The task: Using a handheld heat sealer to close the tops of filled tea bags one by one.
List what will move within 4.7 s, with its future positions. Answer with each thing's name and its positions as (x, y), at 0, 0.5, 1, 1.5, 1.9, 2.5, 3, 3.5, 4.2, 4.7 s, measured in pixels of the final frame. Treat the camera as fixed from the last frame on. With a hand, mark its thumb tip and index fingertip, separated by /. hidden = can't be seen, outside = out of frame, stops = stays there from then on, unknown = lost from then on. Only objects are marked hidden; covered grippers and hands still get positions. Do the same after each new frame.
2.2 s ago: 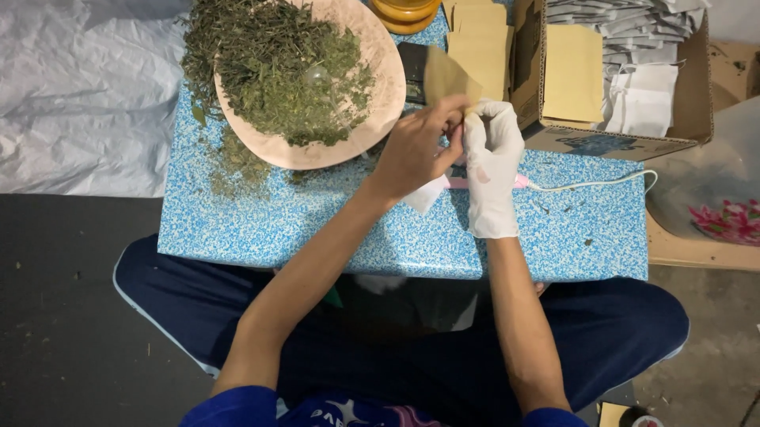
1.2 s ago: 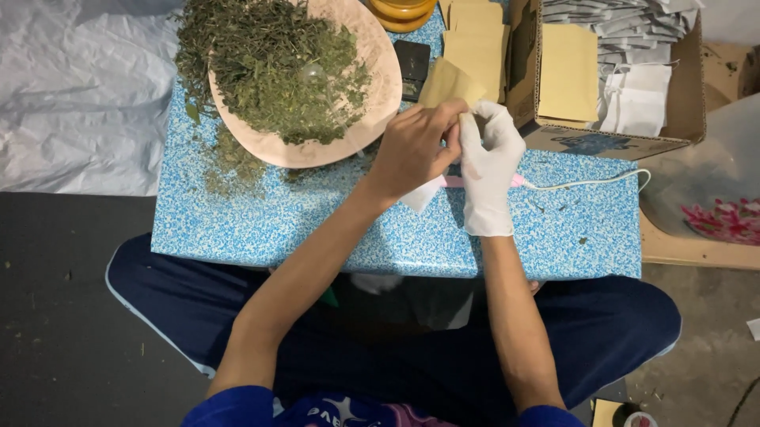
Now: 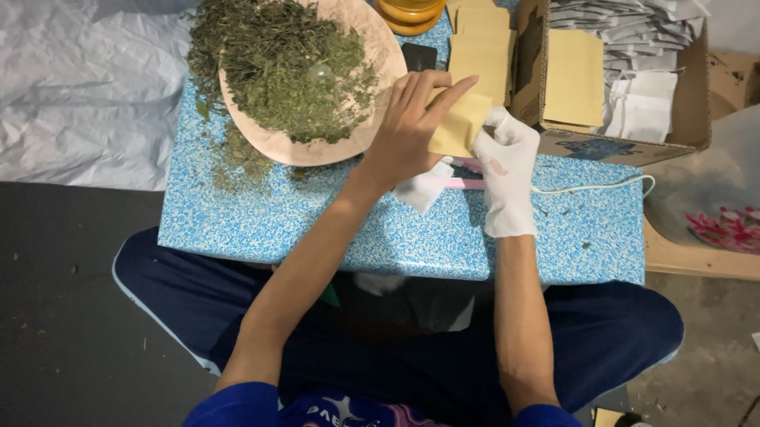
tan paper pouch: (458, 123) (454, 126) (453, 120) (439, 109) (423, 89) (419, 90) (420, 89) (436, 103) (438, 99) (442, 104)
white tea bag: (424, 189) (424, 189) (424, 189) (424, 189) (424, 189) (413, 185) (464, 139) (507, 101) (496, 103) (503, 107)
left hand: (457, 130)/(473, 77) (448, 118)/(470, 78) (454, 139)/(468, 87) (460, 133)/(446, 79) (449, 109)/(433, 67) (452, 112)/(434, 62) (454, 116)/(435, 58) (467, 137)/(454, 74) stops
right hand: (467, 132)/(465, 114) (473, 132)/(451, 125) (482, 116)/(454, 108) (481, 117)/(458, 99) (497, 109)/(479, 118) (419, 172)/(437, 171) (490, 130)/(494, 134) (514, 103)/(565, 70) (493, 108)/(529, 72) (496, 115)/(529, 70)

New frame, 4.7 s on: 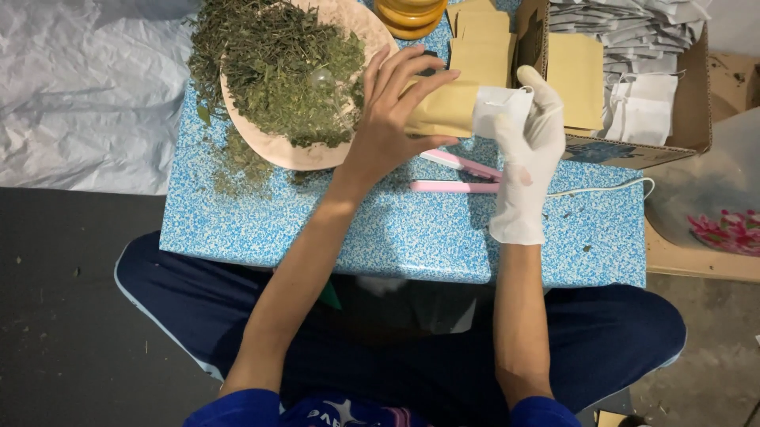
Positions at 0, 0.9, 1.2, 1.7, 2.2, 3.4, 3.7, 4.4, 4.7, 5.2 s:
tan paper pouch: (442, 108) (443, 110) (442, 109) (453, 118) (458, 121) (458, 119) (442, 113) (460, 126) (464, 129) (454, 116)
left hand: (468, 143)/(456, 76) (469, 144)/(461, 79) (470, 141)/(455, 72) (468, 146)/(465, 86) (467, 152)/(472, 92) (466, 149)/(472, 92) (468, 137)/(459, 82) (465, 135)/(443, 130) (460, 143)/(446, 143) (440, 107)/(437, 108)
right hand: (495, 120)/(529, 75) (522, 117)/(493, 99) (534, 121)/(493, 96) (491, 112)/(484, 112) (484, 121)/(479, 110) (527, 115)/(474, 124) (501, 122)/(472, 111) (491, 115)/(532, 69) (490, 117)/(526, 79) (474, 114)/(489, 103)

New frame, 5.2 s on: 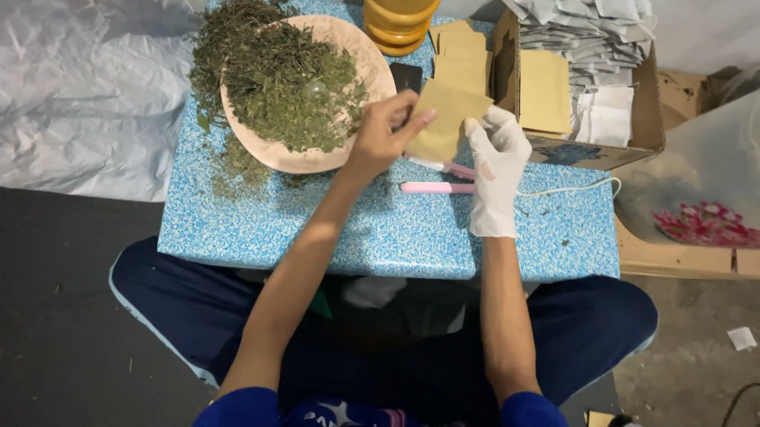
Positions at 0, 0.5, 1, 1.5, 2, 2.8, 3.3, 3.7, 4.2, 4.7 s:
tan paper pouch: (444, 121) (421, 99) (415, 107) (404, 111) (421, 128) (428, 135) (425, 138) (429, 146) (432, 148) (440, 150)
pink handheld heat sealer: (457, 180) (448, 179) (495, 119) (448, 96) (458, 115) (459, 126) (462, 128) (457, 132) (458, 134) (474, 136)
left hand: (432, 113)/(429, 115) (409, 96)/(406, 80) (395, 88)/(401, 92) (403, 104)/(406, 101) (411, 115)/(416, 121) (428, 126)/(433, 123) (438, 114)/(424, 131) (436, 129)/(423, 139) (443, 132)/(427, 139) (447, 139)/(438, 140)
right hand: (462, 119)/(476, 109) (439, 175)/(438, 162) (483, 118)/(489, 97) (416, 104)/(449, 94) (411, 126)/(451, 109) (417, 127)/(446, 122) (423, 131)/(451, 125) (471, 100)/(454, 126) (485, 97)/(448, 116) (505, 97)/(475, 122)

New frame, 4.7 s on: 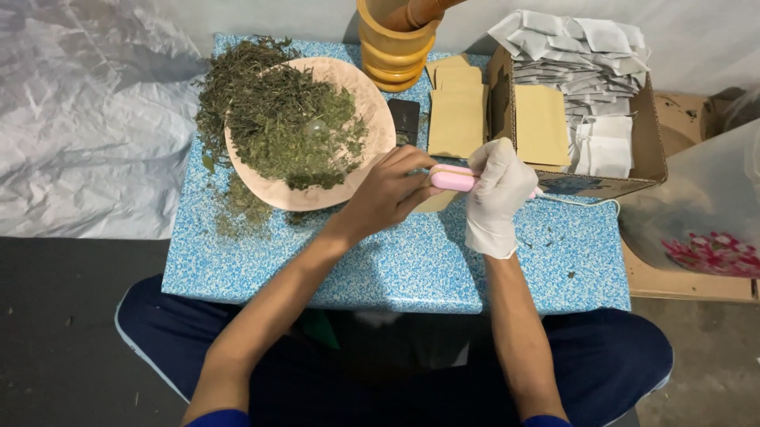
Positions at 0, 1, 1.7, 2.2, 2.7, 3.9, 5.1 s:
tan paper pouch: (436, 198) (434, 198) (430, 192) (421, 179) (414, 173) (402, 160) (425, 192)
pink handheld heat sealer: (469, 181) (475, 181) (478, 179) (486, 176) (486, 175) (485, 169) (462, 177)
left hand: (442, 188)/(434, 187) (442, 187)/(424, 194) (440, 179)/(427, 189) (424, 168)/(406, 179) (417, 157)/(398, 169) (395, 146)/(398, 158) (429, 182)/(422, 186)
right hand: (498, 145)/(470, 167) (518, 143)/(478, 171) (516, 143)/(481, 169) (526, 139)/(494, 161) (517, 138)/(492, 165) (529, 132)/(493, 167) (492, 142)/(473, 159)

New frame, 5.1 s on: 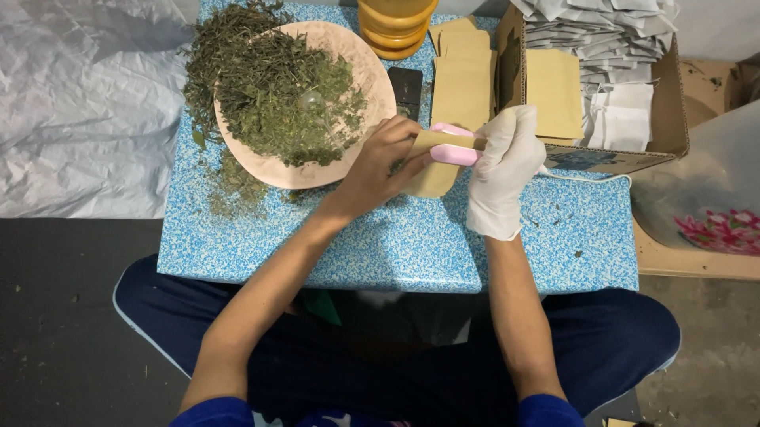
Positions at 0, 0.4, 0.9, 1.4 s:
tan paper pouch: (433, 167) (434, 175) (434, 177) (429, 190)
pink handheld heat sealer: (474, 152) (467, 152) (466, 155) (455, 165)
left hand: (438, 156)/(431, 161) (439, 162)/(431, 161) (439, 162)/(439, 156) (445, 179)/(433, 162)
right hand: (510, 113)/(487, 132) (496, 115)/(484, 129) (493, 118)/(482, 132) (491, 124)/(469, 149)

